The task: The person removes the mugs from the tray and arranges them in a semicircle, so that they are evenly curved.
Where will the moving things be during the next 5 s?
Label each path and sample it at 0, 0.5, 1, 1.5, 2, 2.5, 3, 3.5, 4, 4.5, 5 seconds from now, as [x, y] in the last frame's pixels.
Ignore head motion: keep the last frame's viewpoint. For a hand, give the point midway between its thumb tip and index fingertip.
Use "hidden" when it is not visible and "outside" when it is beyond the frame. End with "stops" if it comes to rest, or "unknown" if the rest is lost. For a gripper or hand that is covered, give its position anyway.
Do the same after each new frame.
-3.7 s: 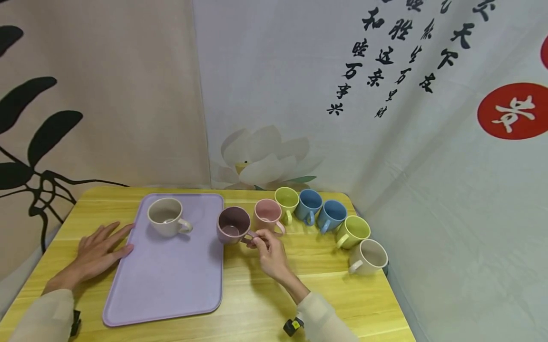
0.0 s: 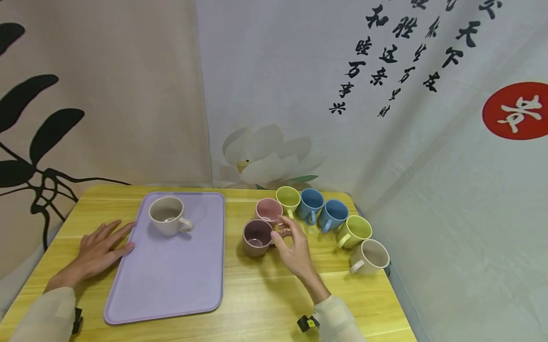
wide off-white mug: [168, 215] [168, 215] [168, 215] [168, 215] [168, 215] [168, 215] [169, 216] [170, 222] [182, 231] [190, 241] [205, 247]
right hand: [269, 224] [230, 221] [197, 222] [183, 224] [176, 227] [175, 228] [179, 230] [184, 236] [197, 245] [208, 255] [224, 261]

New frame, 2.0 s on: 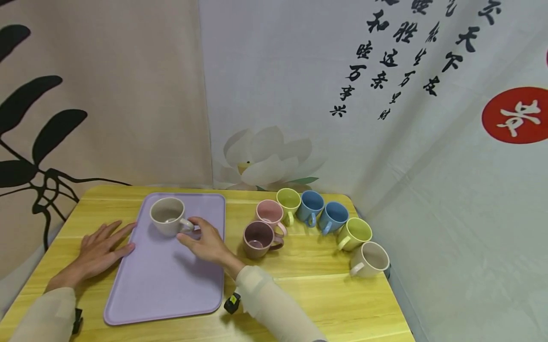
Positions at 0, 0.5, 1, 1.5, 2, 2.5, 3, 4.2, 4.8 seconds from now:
wide off-white mug: [168, 216] [168, 216] [170, 216] [171, 223] [183, 231] [191, 242] [206, 248] [249, 266] [256, 269]
right hand: [177, 227] [176, 229] [180, 230] [185, 236] [197, 246] [209, 255] [224, 262] [265, 273] [273, 275]

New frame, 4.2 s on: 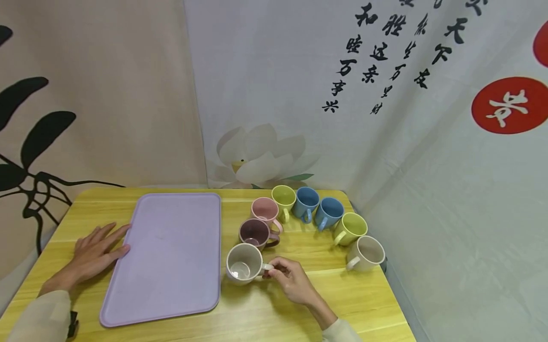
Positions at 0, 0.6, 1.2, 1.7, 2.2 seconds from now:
wide off-white mug: [245, 264] [252, 267] [254, 267] [255, 268] hidden

